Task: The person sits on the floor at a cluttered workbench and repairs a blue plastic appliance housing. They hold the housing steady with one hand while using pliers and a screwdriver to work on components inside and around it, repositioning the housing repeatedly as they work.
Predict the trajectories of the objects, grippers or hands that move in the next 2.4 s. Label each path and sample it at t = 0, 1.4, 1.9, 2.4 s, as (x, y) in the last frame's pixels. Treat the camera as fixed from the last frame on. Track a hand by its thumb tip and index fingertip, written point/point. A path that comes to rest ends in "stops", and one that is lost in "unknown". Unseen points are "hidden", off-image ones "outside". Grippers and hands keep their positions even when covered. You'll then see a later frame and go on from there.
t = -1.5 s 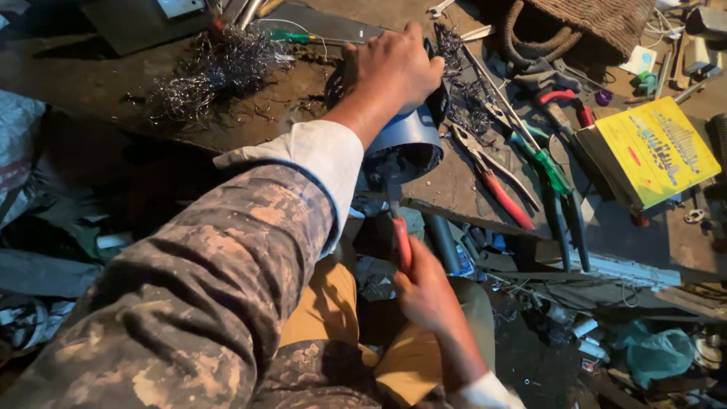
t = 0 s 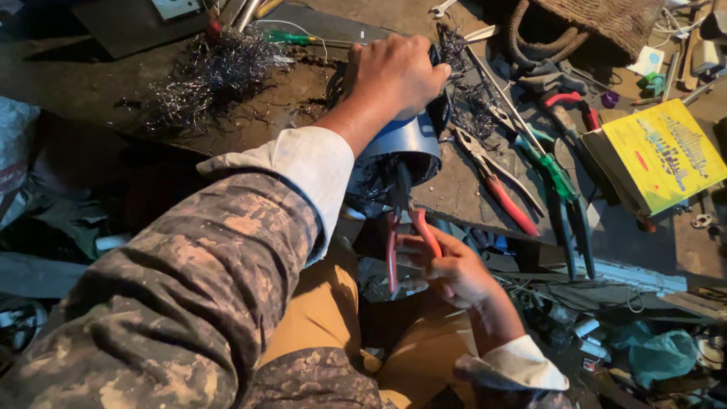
blue cylindrical motor housing: (393, 136) hidden hidden (410, 145)
red-handled long-nose pliers: (406, 225) (404, 233) (377, 240) (442, 300)
small tangle of winding wire: hidden hidden (353, 226) (427, 277)
right hand: (429, 274)/(404, 221) (394, 278)/(401, 242) (383, 278)/(386, 255) (439, 331)/(444, 290)

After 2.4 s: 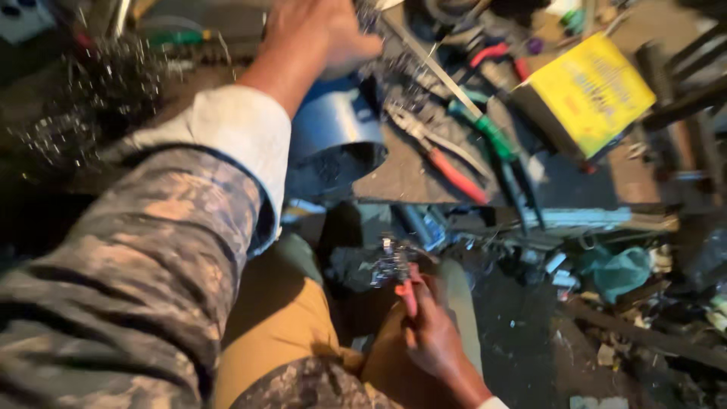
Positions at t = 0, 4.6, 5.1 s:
red-handled long-nose pliers: (406, 282) (342, 238) (360, 215)
right hand: (409, 313)/(405, 271) (358, 295)/(344, 264) (364, 266)/(355, 244)

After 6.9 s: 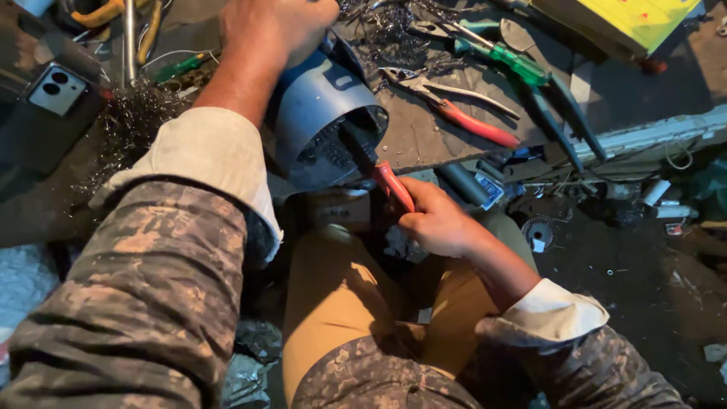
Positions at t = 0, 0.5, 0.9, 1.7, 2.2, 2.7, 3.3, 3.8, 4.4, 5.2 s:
blue cylindrical motor housing: (318, 108) (310, 108) (304, 107) (304, 101) (300, 98) (303, 105) (313, 102) stops
red-handled long-nose pliers: (384, 176) (378, 194) (396, 257) (402, 252) (360, 237) (329, 210) (328, 204) (366, 227) (427, 196) (327, 198)
right hand: (401, 223)/(383, 200) (396, 236)/(368, 204) (425, 304)/(390, 265) (424, 291)/(393, 249) (399, 283)/(356, 241) (354, 240)/(318, 205) (340, 246)/(343, 228) (380, 265)/(361, 226) (439, 245)/(420, 212) (338, 254)/(333, 238)

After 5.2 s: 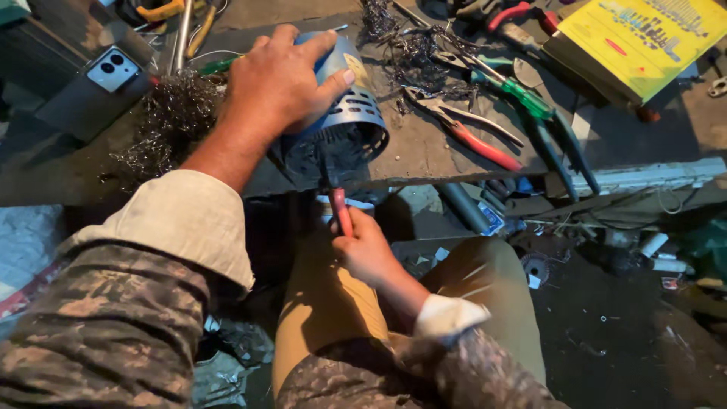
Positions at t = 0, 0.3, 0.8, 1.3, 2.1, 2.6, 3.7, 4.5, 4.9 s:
blue cylindrical motor housing: (335, 114) (334, 111) (333, 111) (334, 104) (332, 104) (332, 104) (317, 84) (324, 87) (325, 88)
red-handled long-nose pliers: (337, 202) (329, 202) (340, 217) (336, 198) (330, 191) (376, 244) (399, 269) (403, 266) (407, 267)
left hand: (348, 79)/(330, 34) (346, 77)/(328, 33) (346, 75)/(329, 30) (345, 71)/(327, 27) (346, 67)/(328, 22) (346, 65)/(326, 22) (337, 172)/(334, 172) (329, 28)/outside (333, 46)/(301, 16)
right hand: (341, 256)/(338, 241) (335, 250)/(331, 232) (340, 248)/(335, 227) (336, 242)/(333, 225) (334, 233)/(333, 220) (386, 286)/(361, 244) (406, 290)/(389, 270) (407, 288)/(392, 269) (413, 291)/(396, 272)

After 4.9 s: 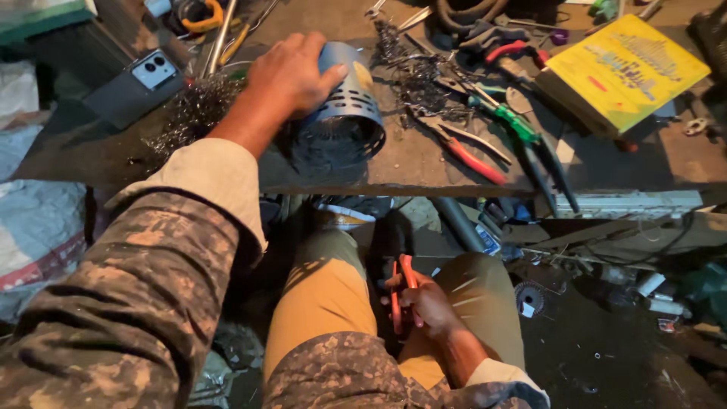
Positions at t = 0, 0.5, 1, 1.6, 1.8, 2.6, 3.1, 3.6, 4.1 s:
blue cylindrical motor housing: (338, 105) (337, 103) (367, 99) (378, 94) (380, 95) (372, 118) (379, 119) (380, 118) (372, 118)
red-handled long-nose pliers: (401, 278) (401, 280) (399, 280) (396, 276) (393, 275) (393, 229) (398, 197) (395, 200) (483, 171)
left hand: (348, 68)/(324, 40) (309, 90)/(275, 41) (379, 109)/(350, 13) (352, 120)/(370, 35) (364, 95)/(386, 36) (404, 97)/(394, 54) (407, 95)/(392, 52) (404, 94)/(391, 51) (386, 93)/(372, 47)
right hand: (404, 301)/(390, 282) (403, 300)/(390, 283) (400, 300)/(388, 281) (397, 297)/(387, 281) (396, 298)/(385, 281) (404, 271)/(398, 235) (409, 244)/(405, 199) (408, 242)/(404, 222) (485, 217)/(470, 186)

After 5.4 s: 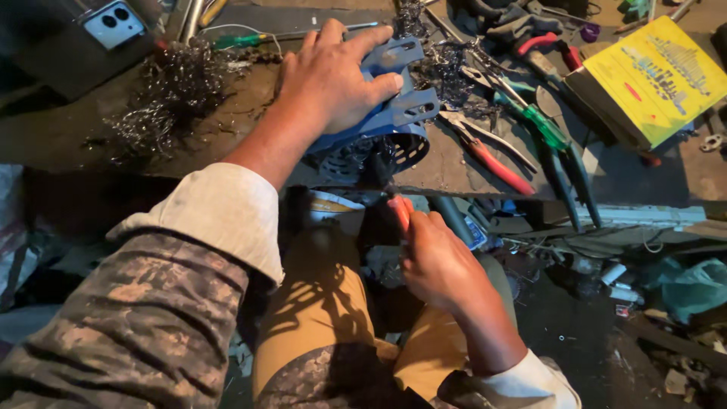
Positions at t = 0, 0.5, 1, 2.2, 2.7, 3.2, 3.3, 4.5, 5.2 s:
blue cylindrical motor housing: (369, 119) (373, 121) (369, 116) (360, 113) (357, 115) (357, 116) (357, 116) (359, 113) (356, 110)
red-handled long-nose pliers: (396, 204) (398, 201) (384, 192) (504, 143) stops
long green-handled screwdriver: (526, 110) (526, 110) (526, 110) (540, 94) (606, 186) (473, 284) (465, 273) (428, 258) (399, 256)
left hand: (395, 87)/(384, 29) (397, 90)/(387, 31) (389, 82)/(376, 24) (391, 62)/(380, 38) (383, 57)/(379, 40) unknown
right hand: (405, 255)/(406, 224) (414, 250)/(408, 204) (382, 243)/(388, 196) (555, 118)/(568, 113) (627, 234)/(638, 204) (509, 343)/(505, 311) (497, 335)/(494, 302) (435, 317)/(441, 284) (385, 351)/(375, 311)

